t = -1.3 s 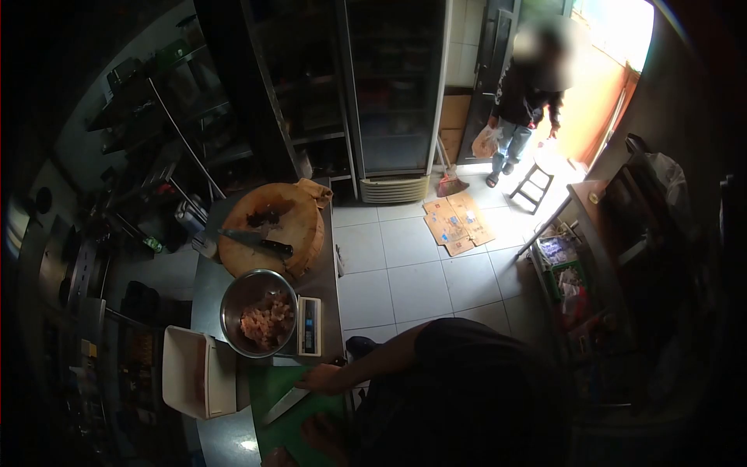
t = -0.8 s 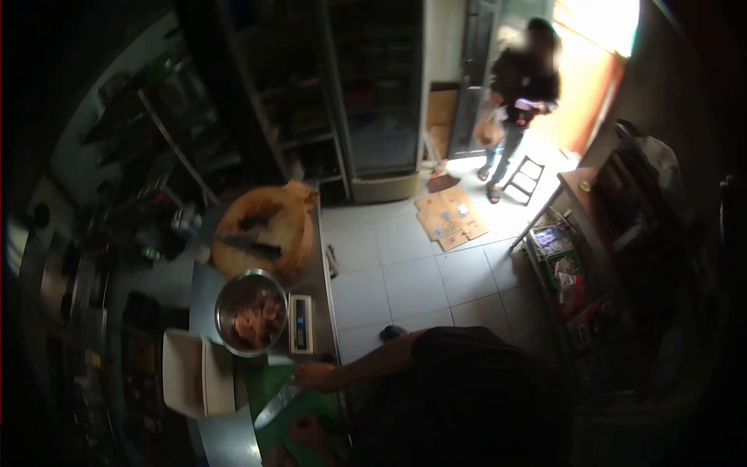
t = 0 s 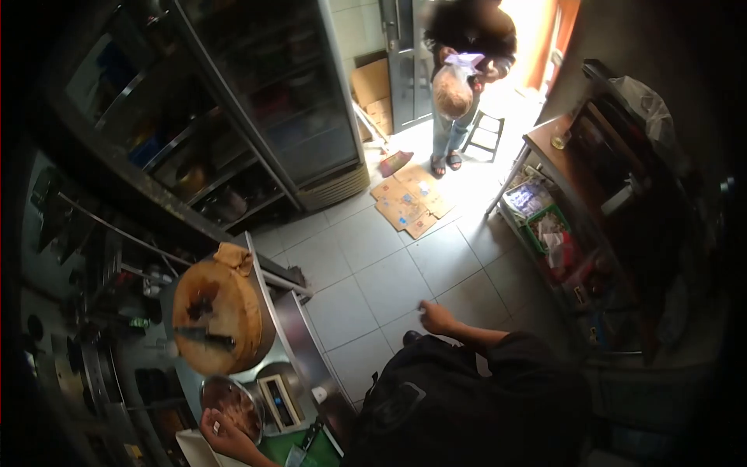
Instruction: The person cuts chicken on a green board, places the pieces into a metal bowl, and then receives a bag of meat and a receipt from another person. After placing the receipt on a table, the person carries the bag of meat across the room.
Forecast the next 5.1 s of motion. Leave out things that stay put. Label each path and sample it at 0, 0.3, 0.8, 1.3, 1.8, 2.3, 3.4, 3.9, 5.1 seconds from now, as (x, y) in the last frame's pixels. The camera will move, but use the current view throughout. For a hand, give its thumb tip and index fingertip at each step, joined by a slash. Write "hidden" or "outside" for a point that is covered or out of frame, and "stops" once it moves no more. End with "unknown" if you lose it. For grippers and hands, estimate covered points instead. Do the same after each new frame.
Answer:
clear plastic bag of raw meat: (452, 91) (452, 91) (452, 91) (436, 88) (452, 95) (455, 102) (425, 137) (486, 137) (522, 138)
light purple paper receipt: (465, 62) (465, 62) (455, 85) (446, 104) (451, 98) (460, 90) (572, 167) (584, 178) (611, 166)
left hand: (214, 407)/(208, 408) (250, 334)/(248, 333) (313, 183)/(307, 180) (446, 124)/(430, 100) (449, 129)/(442, 125) (437, 129)/(433, 127) (404, 131)/(398, 133) (447, 121)/(431, 122) (488, 124)/(472, 125)
right hand: (421, 314)/(420, 305) (454, 307)/(459, 307) (463, 70)/(472, 84) (449, 95)/(446, 100) (450, 98)/(446, 101) (458, 96)/(454, 98) (571, 174)/(576, 177) (584, 193)/(589, 196) (586, 178)/(596, 175)

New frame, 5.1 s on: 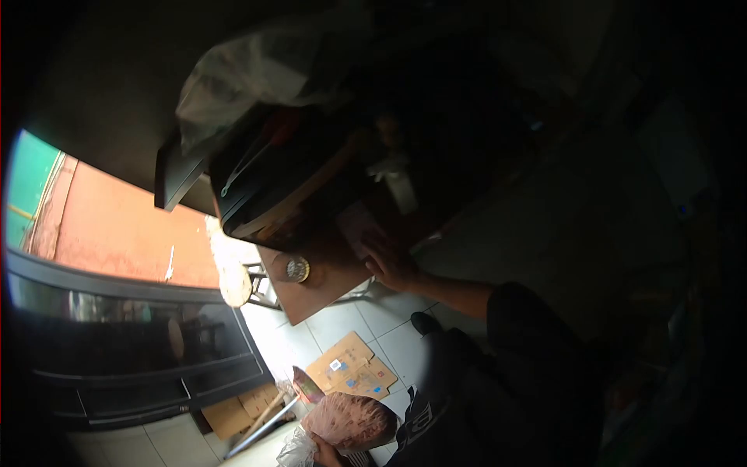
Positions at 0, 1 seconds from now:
clear plastic bag of raw meat: (344, 424) (577, 274)
light purple paper receipt: (361, 229) (452, 230)
left hand: (310, 421)/(309, 425) (578, 275)/(576, 262)
right hand: (369, 260)/(363, 237) (615, 305)/(624, 286)

